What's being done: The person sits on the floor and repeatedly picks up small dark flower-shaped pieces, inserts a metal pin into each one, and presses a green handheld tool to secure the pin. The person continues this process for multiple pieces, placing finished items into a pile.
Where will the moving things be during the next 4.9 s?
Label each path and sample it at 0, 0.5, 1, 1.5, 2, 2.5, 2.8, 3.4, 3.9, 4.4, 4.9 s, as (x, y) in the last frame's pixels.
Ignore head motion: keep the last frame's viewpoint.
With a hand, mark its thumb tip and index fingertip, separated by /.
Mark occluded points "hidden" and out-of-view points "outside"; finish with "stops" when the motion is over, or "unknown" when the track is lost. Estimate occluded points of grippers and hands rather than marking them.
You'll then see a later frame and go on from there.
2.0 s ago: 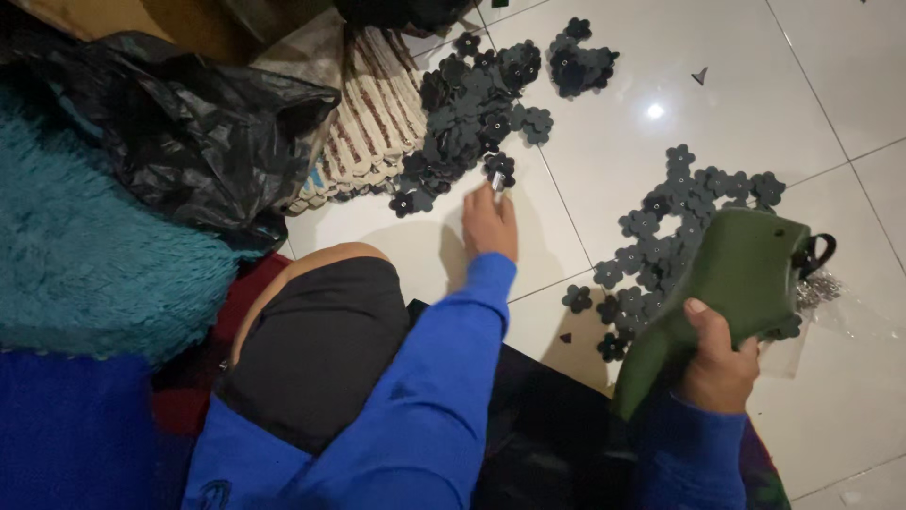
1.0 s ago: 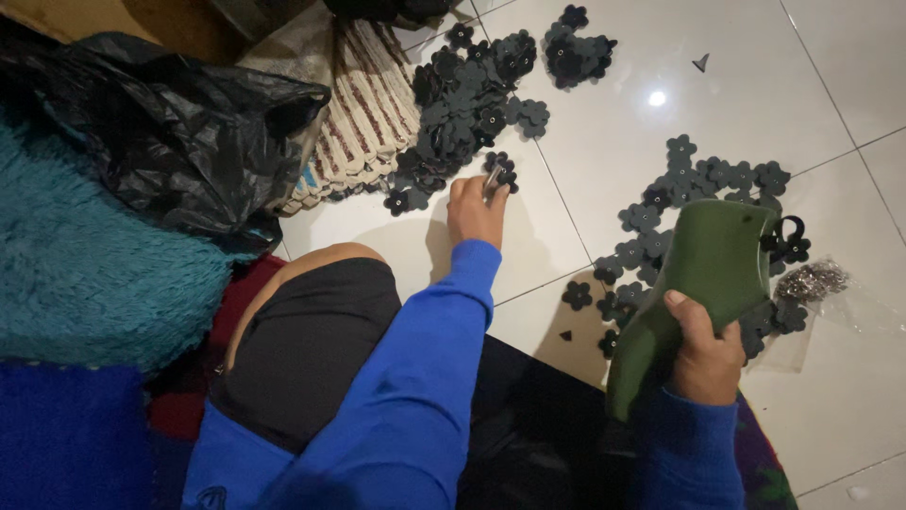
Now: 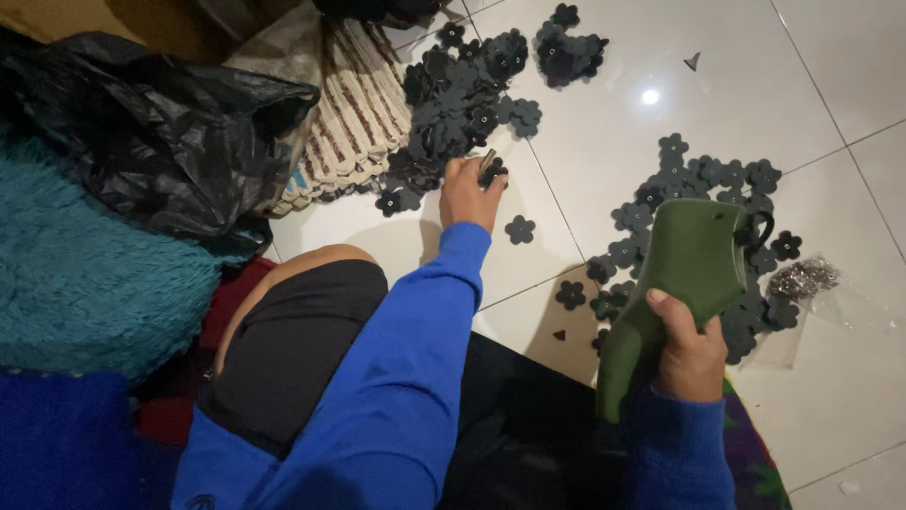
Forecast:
green plastic shoe last: (678, 288) (673, 288) (675, 286) (672, 280) (673, 277) (677, 279) (660, 277) (648, 274) (649, 273) (650, 271) (642, 266)
small metal punch rod: (486, 164) (480, 195) (481, 188) (473, 149) (481, 151) (496, 175) (525, 186) (472, 180) (520, 235) (483, 226) (516, 241)
dark flower-shaped piece: (493, 170) (493, 170) (493, 170) (493, 170) (494, 161) (509, 179) (556, 197) (497, 194) (502, 219) (507, 243) (506, 241)
left hand: (505, 179)/(485, 162) (493, 201)/(481, 190) (494, 188)/(483, 182) (492, 155)/(470, 140) (497, 164)/(485, 155) (514, 183)/(513, 169) (554, 199)/(554, 189) (495, 194)/(486, 187) (511, 246)/(506, 236) (507, 238)/(492, 236) (498, 252)/(497, 244)
right hand: (664, 298)/(667, 289) (657, 297)/(661, 282) (660, 292)/(667, 277) (652, 289)/(648, 278) (654, 287)/(657, 271) (661, 289)/(664, 279) (638, 282)/(657, 266) (626, 280)/(638, 264) (627, 282)/(636, 265) (628, 282)/(640, 265) (620, 277)/(632, 260)

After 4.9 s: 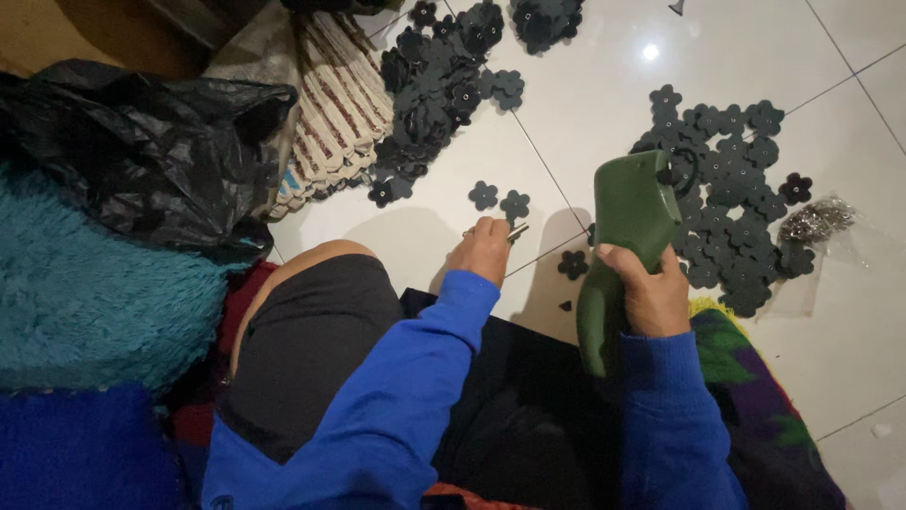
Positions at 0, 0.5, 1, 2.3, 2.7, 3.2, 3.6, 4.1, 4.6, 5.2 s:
green plastic shoe last: (627, 239) (622, 240) (615, 235) (611, 238) (610, 238) (609, 240) (594, 230) (557, 233) (539, 229) (598, 231)
small metal punch rod: (517, 231) (491, 217) (465, 173) (472, 174) (473, 175) (501, 183) (509, 191) (509, 193) (485, 187) (458, 180)
left hand: (501, 243)/(499, 236) (501, 222)/(491, 211) (484, 183)/(470, 162) (490, 180)/(476, 162) (495, 180)/(479, 164) (516, 191)/(508, 173) (518, 195)/(510, 177) (514, 197)/(509, 180) (509, 198)/(508, 179) (480, 185)/(469, 179)
right hand: (608, 250)/(619, 235) (604, 252)/(615, 237) (600, 246)/(612, 230) (592, 253)/(602, 234) (589, 253)/(601, 232) (586, 256)/(602, 231) (552, 279)/(595, 224) (537, 267)/(586, 208) (519, 270)/(573, 203) (582, 238)/(597, 218)

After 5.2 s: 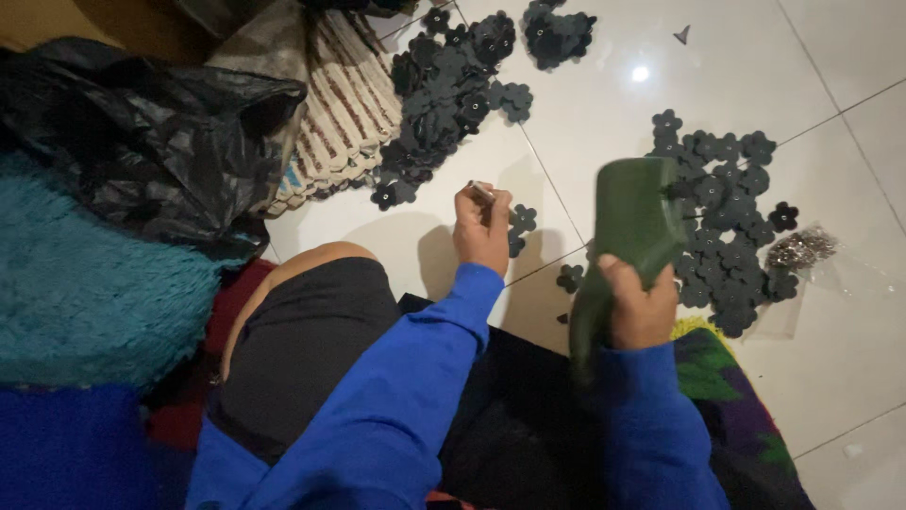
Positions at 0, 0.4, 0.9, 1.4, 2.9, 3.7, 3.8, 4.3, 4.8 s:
green plastic shoe last: (627, 252) (634, 259) (630, 260) (627, 258) (562, 256) (549, 252) (551, 252) (604, 264) (580, 261)
small metal punch rod: (481, 193) (475, 226) (484, 225) (488, 223) hidden hidden hidden (460, 198) (454, 189)
left hand: (504, 198)/(492, 192) (495, 228)/(482, 219) (504, 228)/(489, 218) (508, 229)/(492, 215) (528, 246)/(525, 232) (520, 247)/(520, 223) (524, 246)/(523, 226) (484, 200)/(473, 195) (477, 188)/(468, 186)
right hand: (613, 259)/(624, 239) (632, 258)/(620, 252) (625, 256)/(618, 244) (621, 256)/(615, 245) (546, 297)/(597, 232) (530, 298)/(582, 221) (535, 290)/(583, 222) (589, 269)/(613, 247) (559, 279)/(612, 238)

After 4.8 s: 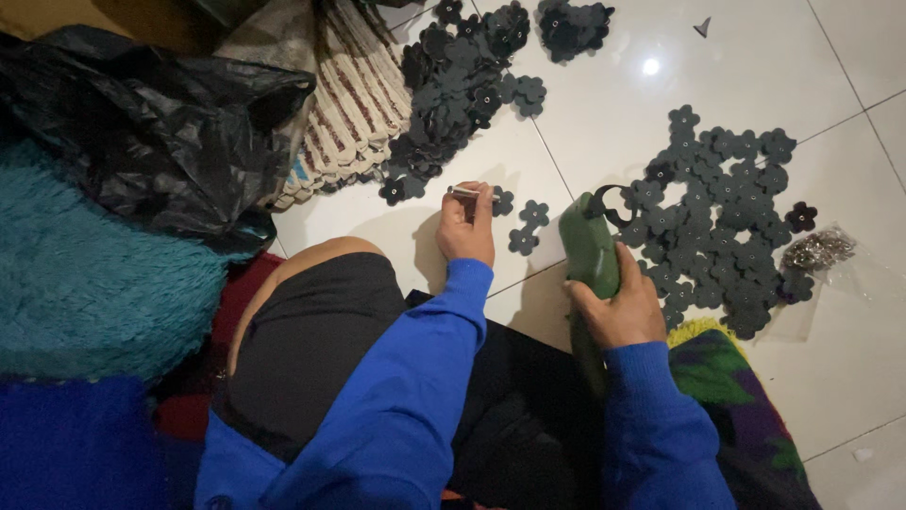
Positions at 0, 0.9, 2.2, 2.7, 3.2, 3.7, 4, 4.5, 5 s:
green plastic shoe last: (592, 268) (591, 268) (591, 261) (613, 253) (570, 255) (631, 262) (609, 264) (598, 270) (557, 252)
small metal punch rod: (464, 191) (471, 191) hidden (543, 219) (529, 217) (515, 216) (486, 211) (480, 221) (476, 201)
dark flower-shaped piece: (500, 201) (500, 201) hidden hidden hidden (525, 216) (514, 208) stops
left hand: (488, 191)/(478, 188) (492, 192)/(483, 190) (537, 231)/(533, 214) (542, 227)/(534, 215) (534, 233)/(534, 215) (529, 214)/(519, 204) (504, 208)/(500, 199) (483, 230)/(472, 224) (478, 213)/(467, 205)
right hand: (570, 285)/(625, 244) (570, 289)/(624, 245) (559, 305)/(612, 241) (575, 298)/(626, 238) (552, 296)/(601, 228) (607, 283)/(664, 236) (586, 290)/(644, 239) (579, 296)/(634, 248) (543, 283)/(588, 222)

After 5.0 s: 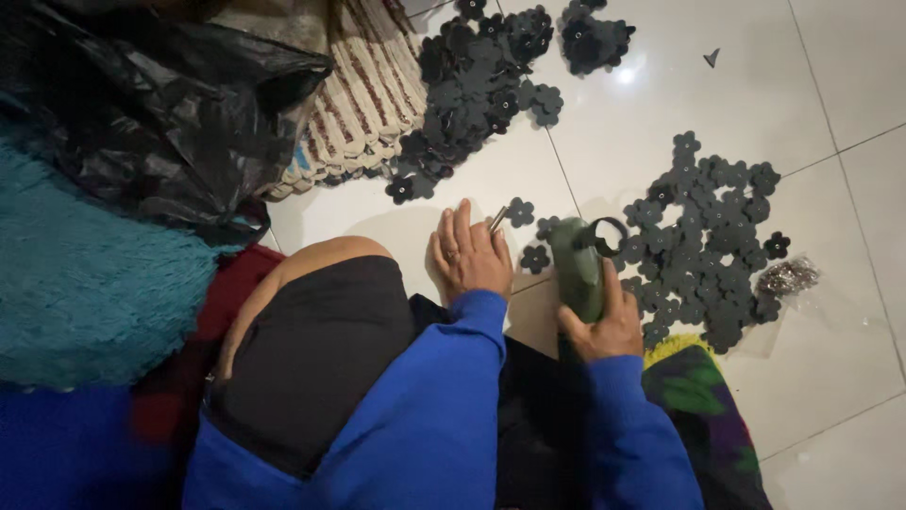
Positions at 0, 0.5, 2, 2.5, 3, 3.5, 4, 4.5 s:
green plastic shoe last: (578, 280) (570, 297) (537, 245) (624, 282) (655, 325) (686, 327) (702, 336) (716, 345)
small metal punch rod: (497, 220) (489, 224) (483, 213) (479, 221) (510, 246) (541, 313) (568, 307) (560, 300)
dark flower-shaped piece: (534, 258) (534, 258) (534, 258) (534, 258) (534, 258) (534, 258) (530, 289) (531, 294)
left hand: (499, 233)/(487, 223) (490, 235)/(478, 221) (478, 233)/(471, 207) (481, 226)/(465, 206) (529, 260)/(499, 250) (548, 281)/(534, 274) (581, 312)/(570, 296) (580, 322)/(561, 309)
right hand: (561, 310)/(611, 254) (551, 334)/(603, 280) (516, 283)/(568, 218) (607, 306)/(625, 291) (642, 334)/(656, 321) (673, 335)/(674, 318) (693, 343)/(691, 329) (709, 357)/(704, 334)

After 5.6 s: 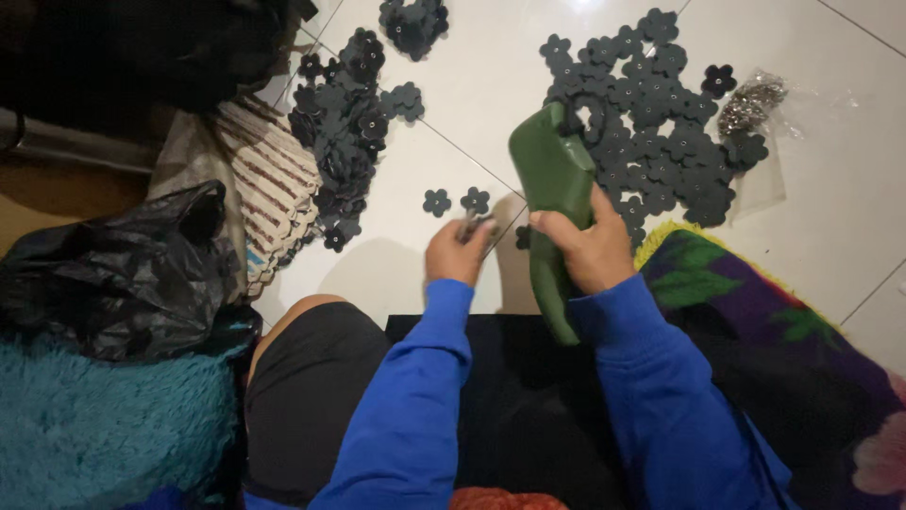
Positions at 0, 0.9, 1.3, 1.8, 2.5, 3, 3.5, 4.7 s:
green plastic shoe last: (553, 198) (589, 178) (591, 171) (582, 176) (518, 212) (434, 225) (477, 194) (487, 203)
small metal punch rod: (469, 227) (485, 214) (436, 198) (403, 196) (410, 233) (400, 229) (411, 221) (295, 236)
dark flower-shaped piece: (477, 228) (498, 216) (510, 231) (510, 231) hidden hidden hidden hidden
left hand: (492, 222)/(477, 230) (516, 212)/(497, 216) (465, 190)/(454, 194) (427, 193)/(410, 190) (416, 224)/(407, 217) (398, 236)/(389, 221) (422, 219)/(405, 209) (311, 224)/(289, 227)
right hand: (542, 217)/(552, 190) (577, 184)/(583, 172) (578, 183)/(581, 170) (568, 184)/(571, 171) (506, 249)/(539, 173) (442, 275)/(442, 192) (466, 237)/(496, 160) (470, 224)/(488, 190)

